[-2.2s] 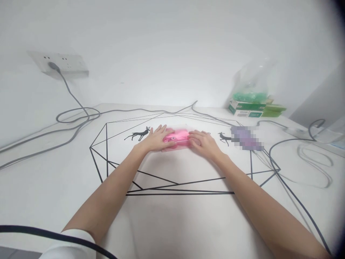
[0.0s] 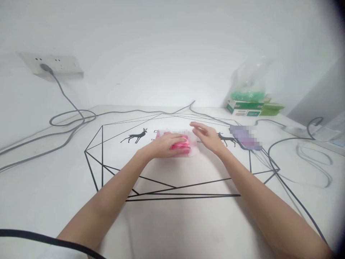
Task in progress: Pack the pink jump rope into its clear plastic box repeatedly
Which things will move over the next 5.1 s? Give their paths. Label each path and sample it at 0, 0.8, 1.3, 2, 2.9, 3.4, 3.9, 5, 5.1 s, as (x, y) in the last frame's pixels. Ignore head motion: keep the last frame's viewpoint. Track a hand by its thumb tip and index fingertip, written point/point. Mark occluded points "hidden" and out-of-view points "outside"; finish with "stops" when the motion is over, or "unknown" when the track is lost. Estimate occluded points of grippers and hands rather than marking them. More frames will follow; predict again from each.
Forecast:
left hand: (187, 150)/(188, 143) (187, 149)/(187, 148) (191, 153)/(189, 150) (194, 152)/(190, 157) (185, 152)/(190, 153) (187, 158)/(189, 141) stops
right hand: (194, 130)/(189, 125) (194, 140)/(187, 137) (194, 136)/(187, 132) (190, 138)/(184, 125) (189, 137)/(186, 124) (190, 151)/(184, 138) (187, 152)/(179, 139) (187, 153)/(182, 146) (187, 153)/(181, 146)

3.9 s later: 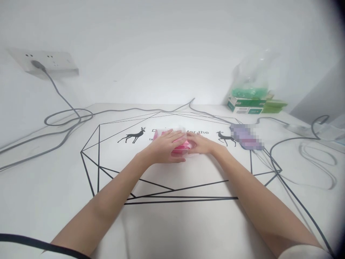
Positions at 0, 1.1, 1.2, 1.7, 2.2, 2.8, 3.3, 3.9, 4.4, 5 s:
left hand: (184, 161)/(189, 140) (183, 159)/(189, 141) (183, 159)/(189, 142) (190, 164)/(191, 168) (204, 173)/(199, 158) (207, 175)/(200, 159) stops
right hand: (185, 153)/(177, 139) (185, 153)/(180, 147) (185, 153)/(180, 146) (184, 150)/(184, 151) (183, 151)/(188, 151) (183, 151)/(184, 150) (185, 150)/(183, 149) (184, 152)/(178, 141) (187, 151)/(181, 142) (186, 152)/(180, 145)

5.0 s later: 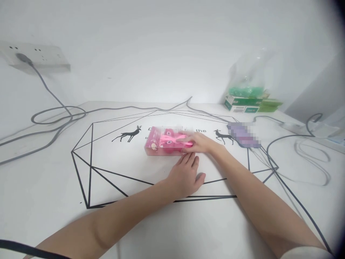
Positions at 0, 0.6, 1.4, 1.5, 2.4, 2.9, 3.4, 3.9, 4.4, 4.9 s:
pink jump rope: (176, 142) (178, 141) (179, 140) (179, 141) (182, 140) (184, 141) (183, 141) (189, 140) (196, 137) (201, 123)
left hand: (204, 175)/(198, 158) (204, 175)/(198, 158) (203, 175)/(198, 159) (204, 175)/(198, 158) (204, 175)/(198, 158) (204, 175)/(198, 158) (204, 175)/(198, 158) (204, 174)/(198, 157) (203, 174)/(198, 157) (207, 183)/(207, 163)
right hand: (183, 151)/(177, 143) (186, 148)/(178, 141) (185, 148)/(180, 141) (185, 149)/(177, 140) (187, 150)/(180, 137) (188, 149)/(182, 139) (188, 150)/(182, 141) (194, 149)/(191, 139) (201, 146)/(197, 134) (206, 136)/(203, 121)

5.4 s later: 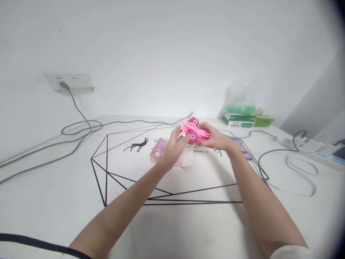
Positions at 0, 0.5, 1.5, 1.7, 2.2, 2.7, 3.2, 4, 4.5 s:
pink jump rope: (195, 132) (185, 134) (177, 138) (177, 137) (179, 139) (179, 139) (179, 138) (176, 139) (178, 141)
left hand: (188, 136)/(182, 127) (183, 135)/(175, 124) (174, 136)/(172, 123) (174, 135)/(172, 122) (177, 136)/(176, 122) (173, 130)/(170, 120) (174, 130)/(170, 122) (173, 131)/(170, 126) (175, 131)/(172, 124)
right hand: (198, 146)/(196, 132) (184, 141)/(186, 132) (180, 139)/(179, 139) (179, 140)/(178, 138) (177, 149)/(175, 142) (180, 148)/(178, 143) (179, 146)/(179, 141) (179, 149)/(177, 146) (175, 150)/(174, 146)

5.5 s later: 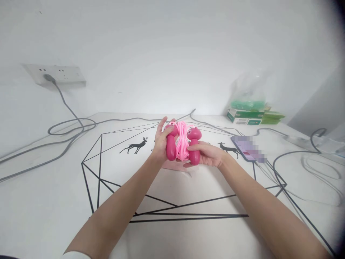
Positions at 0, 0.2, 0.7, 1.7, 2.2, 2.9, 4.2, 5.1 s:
left hand: (173, 127)/(167, 118) (172, 127)/(166, 118) (171, 128)/(167, 118) (154, 126)/(162, 119) (152, 120)/(164, 115) (182, 133)/(180, 122) (178, 138)/(175, 119) (179, 137)/(174, 120)
right hand: (185, 149)/(178, 147) (186, 151)/(179, 147) (188, 152)/(180, 149) (174, 154)/(174, 149) (182, 149)/(182, 144) (182, 154)/(180, 147) (187, 150)/(181, 151) (186, 149)/(180, 149)

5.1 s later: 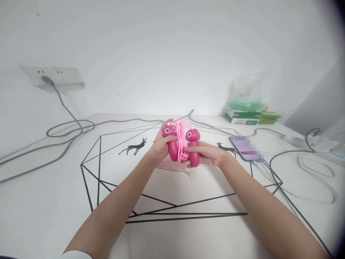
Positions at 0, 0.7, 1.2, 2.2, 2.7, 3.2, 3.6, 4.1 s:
left hand: (178, 138)/(173, 121) (174, 125)/(175, 119) (185, 136)/(184, 126) (182, 134)/(175, 129) (177, 131)/(170, 128) (181, 133)/(176, 126) stops
right hand: (184, 150)/(179, 149) (185, 151)/(183, 146) (187, 163)/(185, 160) (188, 140)/(183, 142) (193, 130)/(181, 136) (197, 130)/(190, 131) (198, 130)/(194, 133) (200, 130)/(195, 133)

